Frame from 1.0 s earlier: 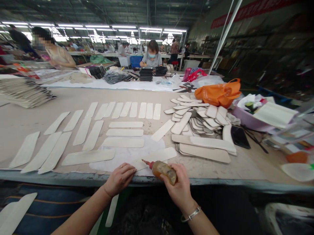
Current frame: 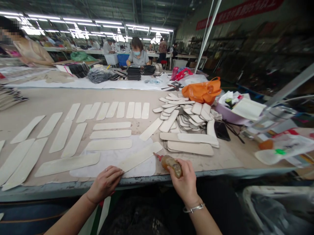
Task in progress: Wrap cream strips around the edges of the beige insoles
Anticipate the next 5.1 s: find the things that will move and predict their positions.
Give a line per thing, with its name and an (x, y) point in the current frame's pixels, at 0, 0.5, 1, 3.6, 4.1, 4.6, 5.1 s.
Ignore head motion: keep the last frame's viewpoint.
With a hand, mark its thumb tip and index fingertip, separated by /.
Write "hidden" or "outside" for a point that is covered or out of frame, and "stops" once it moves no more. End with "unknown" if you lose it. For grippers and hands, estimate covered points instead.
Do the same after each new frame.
glue bottle with red nozzle: (170, 164) (152, 171) (173, 159) (191, 163) (222, 165) (219, 165) (214, 165)
long cream strip: (140, 157) (139, 157) (138, 156) outside stops
right hand: (172, 168)/(175, 161) (155, 176)/(157, 167) (175, 162)/(179, 155) (197, 164)/(202, 159) (231, 167)/(234, 165) (229, 167)/(230, 164) (224, 166)/(225, 163)

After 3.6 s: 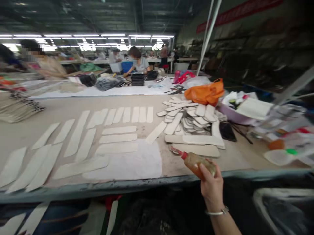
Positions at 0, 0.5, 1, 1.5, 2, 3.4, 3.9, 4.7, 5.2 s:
glue bottle with red nozzle: (198, 164) (230, 167) (226, 167) (222, 167) (175, 170) (175, 165) (152, 170) (151, 179) (181, 164)
long cream strip: hidden (197, 143) (198, 144) (200, 143) (144, 162) stops
right hand: (204, 166)/(209, 161) (240, 169)/(243, 167) (237, 169)/(239, 166) (232, 168)/(234, 165) (178, 172)/(183, 163) (176, 168)/(180, 162) (155, 175)/(156, 167) (154, 182)/(155, 173) (182, 167)/(186, 161)

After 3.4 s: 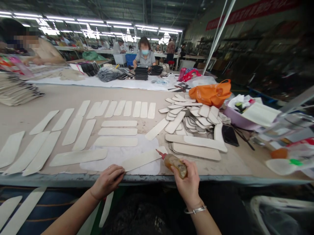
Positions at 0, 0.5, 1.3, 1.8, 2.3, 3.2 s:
glue bottle with red nozzle: (174, 164) (150, 168) (148, 177) (180, 164) (168, 165) (152, 172)
right hand: (175, 167)/(180, 161) (153, 173)/(154, 164) (152, 180)/(153, 171) (181, 167)/(186, 160) (170, 169)/(172, 161) (155, 173)/(158, 165)

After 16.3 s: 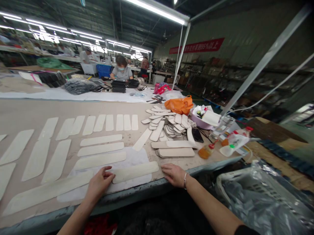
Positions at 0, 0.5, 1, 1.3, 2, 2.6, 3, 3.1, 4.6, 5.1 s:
long cream strip: (133, 172) (133, 170) (138, 173) (138, 171) (138, 169) (134, 170) (136, 170) (136, 170) (95, 176) (73, 185)
beige insole: (177, 153) (177, 153) (177, 153) (177, 153) (177, 153) (176, 153) (176, 153) (175, 153) (169, 147) (171, 145)
left hand: (113, 175)/(111, 170) (114, 173)/(109, 172) (109, 179)/(115, 175) (111, 179)/(115, 174) (114, 174)/(109, 173) (114, 176)/(111, 174) (117, 176)/(115, 176) (118, 175)/(116, 176) (75, 186)/(61, 187) (40, 198)/(25, 188)
right hand: (166, 179)/(161, 174) (165, 167)/(161, 162) (157, 166)/(155, 160) (158, 165)/(155, 161) (159, 165)/(158, 161) (174, 158)/(171, 153) (176, 158)/(173, 154) (176, 156)/(173, 152) (158, 149)/(158, 143) (160, 146)/(157, 145)

